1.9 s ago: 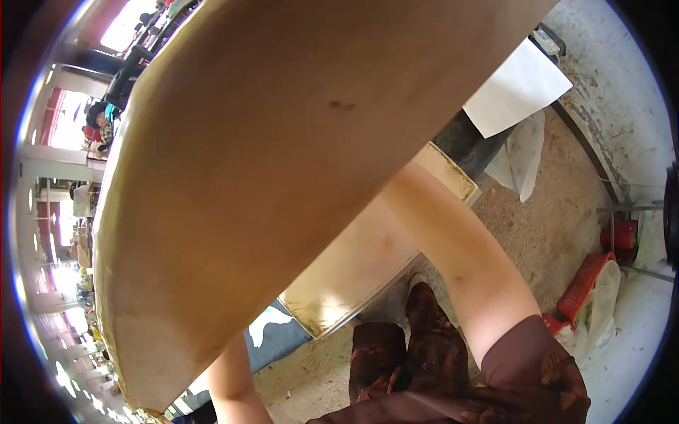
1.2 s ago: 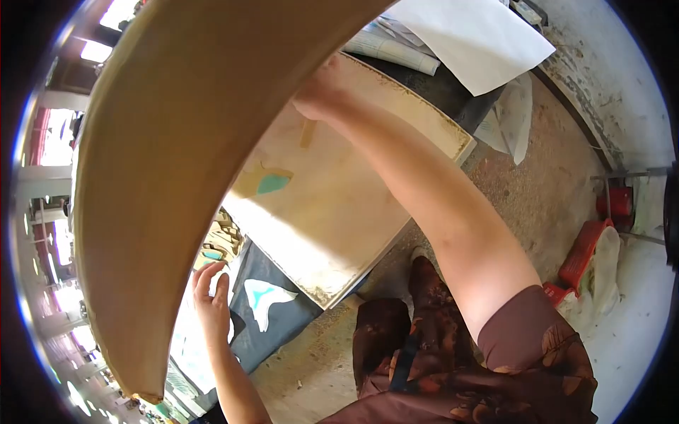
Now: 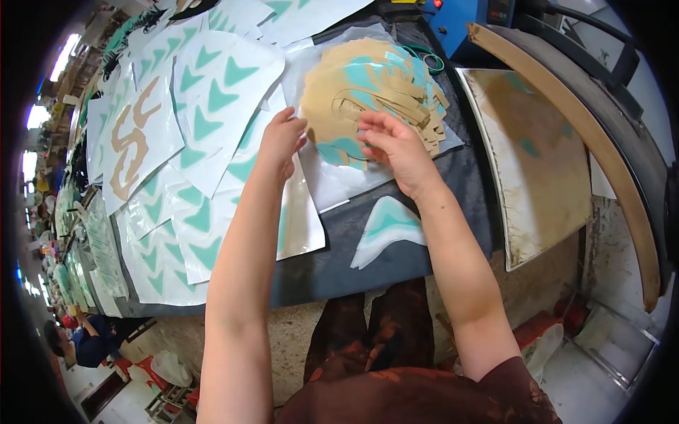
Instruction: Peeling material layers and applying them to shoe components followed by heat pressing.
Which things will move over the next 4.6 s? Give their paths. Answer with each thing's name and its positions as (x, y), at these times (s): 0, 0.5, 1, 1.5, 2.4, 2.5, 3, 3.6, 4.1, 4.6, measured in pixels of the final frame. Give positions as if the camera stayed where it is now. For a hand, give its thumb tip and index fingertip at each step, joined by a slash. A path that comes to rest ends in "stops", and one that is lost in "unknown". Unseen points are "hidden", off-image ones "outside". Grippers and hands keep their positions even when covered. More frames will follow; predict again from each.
tan shoe upper with teal patches: (326, 119) (331, 117) (333, 119) (379, 203) (518, 216) (514, 215) (507, 219) (510, 219) (520, 221) (520, 219)
left hand: (302, 118)/(294, 109) (315, 107)/(311, 106) (317, 119)/(327, 104) (361, 218)/(362, 162) (505, 221)/(500, 189) (502, 214)/(497, 186) (487, 213)/(487, 189) (503, 219)/(511, 199) (503, 230)/(509, 209) (505, 226)/(511, 208)
right hand: (366, 131)/(360, 118) (354, 134)/(352, 118) (376, 172)/(353, 170) (469, 218)/(415, 178) (563, 187)/(551, 173) (555, 177)/(544, 165) (542, 168)/(539, 164) (538, 162)/(539, 151) (551, 176)/(552, 165) (565, 211)/(565, 204)

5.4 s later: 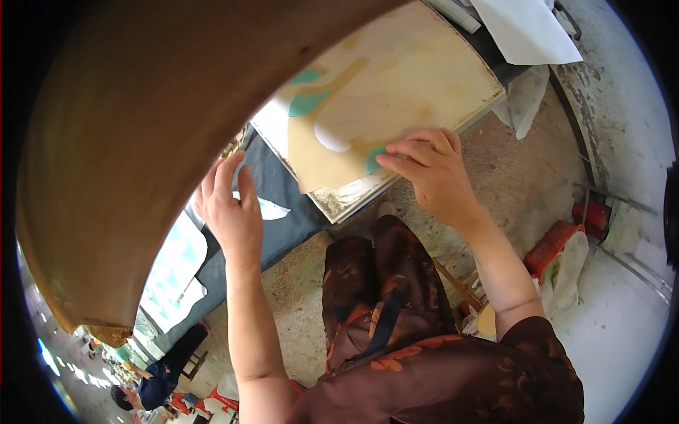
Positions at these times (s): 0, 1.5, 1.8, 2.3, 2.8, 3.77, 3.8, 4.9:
tan shoe upper with teal patches: (321, 161) (332, 152) (342, 147) stops
tan shoe upper with teal patches: hidden (173, 159) (173, 159) (173, 166) (151, 181) (267, 187) (279, 184) (410, 44)
left hand: (243, 170)/(239, 157) (302, 196)/(289, 177) (175, 183)/(178, 178) (169, 175)/(176, 172) (147, 191)/(154, 173) (224, 158)/(240, 155) (234, 150)/(251, 149) (377, 54)/(369, 45)
right hand: (409, 169)/(390, 160) (422, 166)/(406, 154) (257, 244)/(246, 243) (217, 210)/(211, 208) (152, 146)/(155, 129) (300, 193)/(298, 189) (314, 187)/(311, 183) (434, 52)/(430, 44)

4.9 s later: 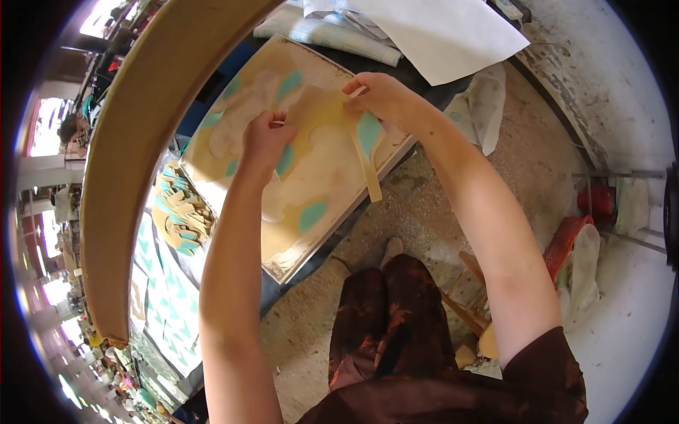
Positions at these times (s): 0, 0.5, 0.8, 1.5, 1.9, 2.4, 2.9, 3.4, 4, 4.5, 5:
tan shoe upper with teal patches: (321, 109) (325, 113) (328, 109) (324, 107) (325, 107) (322, 107) (313, 107) (324, 101) (332, 103) stops
left hand: (296, 128)/(293, 119) (280, 142)/(288, 130) (269, 161)/(281, 146) (280, 162)/(293, 144) (270, 158)/(286, 138) (277, 152)/(293, 131) (365, 197)/(354, 172) (329, 192)/(323, 178) (255, 187)/(253, 173) (263, 169)/(266, 150) (273, 155)/(279, 138)
right hand: (345, 109)/(345, 99) (389, 132)/(376, 123) (382, 202)/(370, 188) (359, 202)/(348, 186) (383, 174)/(368, 161) (364, 131)/(342, 122) (343, 112)/(323, 111) (358, 91)/(341, 86) (393, 121)/(368, 114) (412, 110)/(392, 102) (397, 172)/(367, 171)

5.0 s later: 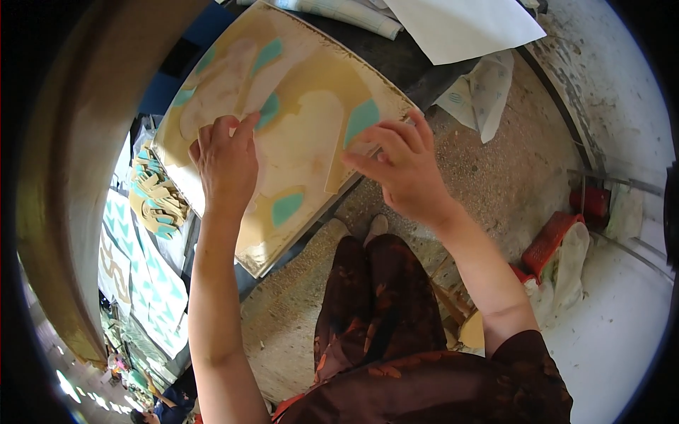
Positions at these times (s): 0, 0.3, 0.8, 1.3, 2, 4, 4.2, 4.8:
white paper sheet with blue print: (462, 23) (462, 23) (462, 23) (462, 23) (462, 23) outside outside hidden
left hand: (247, 137)/(254, 117) (238, 137)/(244, 117) (206, 202)/(208, 187) (195, 177)/(196, 160) (187, 111)/(190, 91) (496, 75)/(491, 29) (508, 51)/(504, 14) unknown
right hand: (386, 161)/(352, 159) (366, 173)/(335, 171) (372, 179)/(335, 175) (388, 168)/(355, 156) (450, 141)/(430, 127) (516, 28)/(511, 29) (547, 27)/(540, 26) (597, 164)/(576, 133)

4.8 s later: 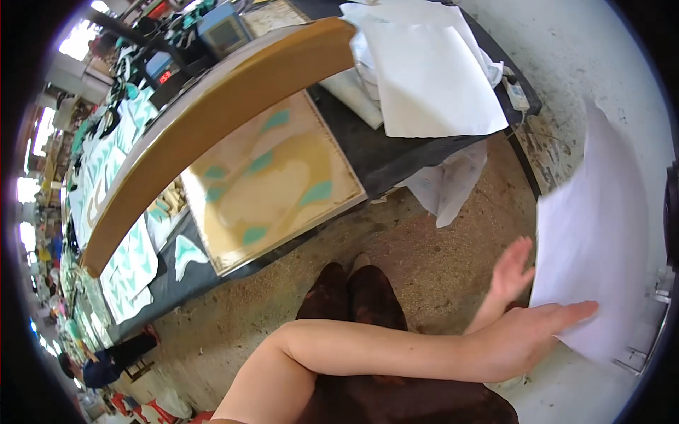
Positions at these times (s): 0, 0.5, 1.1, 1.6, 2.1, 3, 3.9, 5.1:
white paper sheet with blue print: (589, 238) (438, 348) (306, 378) (261, 371) (209, 360) (247, 205) (282, 185) (187, 216)
left hand: (547, 328)/(588, 295) (374, 373)/(389, 329) (260, 399)/(263, 378) (218, 406)/(216, 390) outside/(194, 410) (159, 265)/(153, 246) (189, 224)/(181, 213) (87, 301)/(82, 287)
right hand: (534, 258)/(519, 229) (543, 363)/(539, 337) (404, 361)/(408, 358) (347, 328)/(348, 320) (199, 317)/(204, 309) (340, 109)/(346, 106) (378, 129)/(379, 130) unknown

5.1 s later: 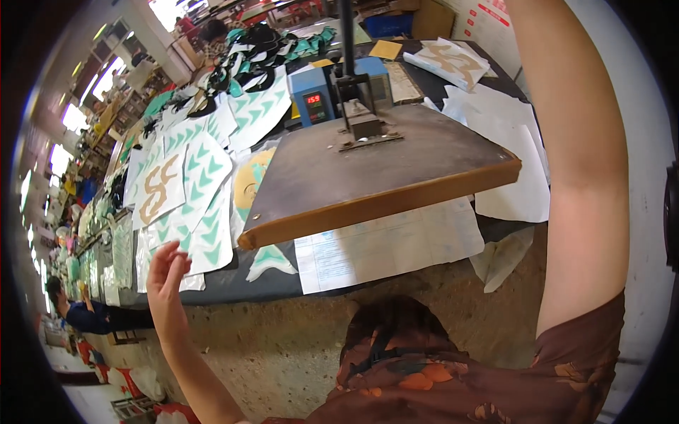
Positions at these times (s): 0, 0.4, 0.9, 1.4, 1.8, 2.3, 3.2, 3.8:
heat press upper plate with lever handle: (377, 164) (391, 193) (361, 208) (364, 205) stops
left hand: (178, 258)/(176, 242) (344, 175)/(295, 69) (414, 281)/(409, 281) (407, 282)/(401, 287) (405, 277)/(401, 284) (392, 302)/(396, 272) (250, 379)/(246, 367) (218, 350)/(219, 342)
right hand: outside (420, 41)/(423, 15) (442, 269)/(446, 264) (422, 273)/(422, 269) (421, 272)/(420, 270) (419, 273)/(405, 258) (261, 272)/(258, 269) (269, 137)/(273, 137)

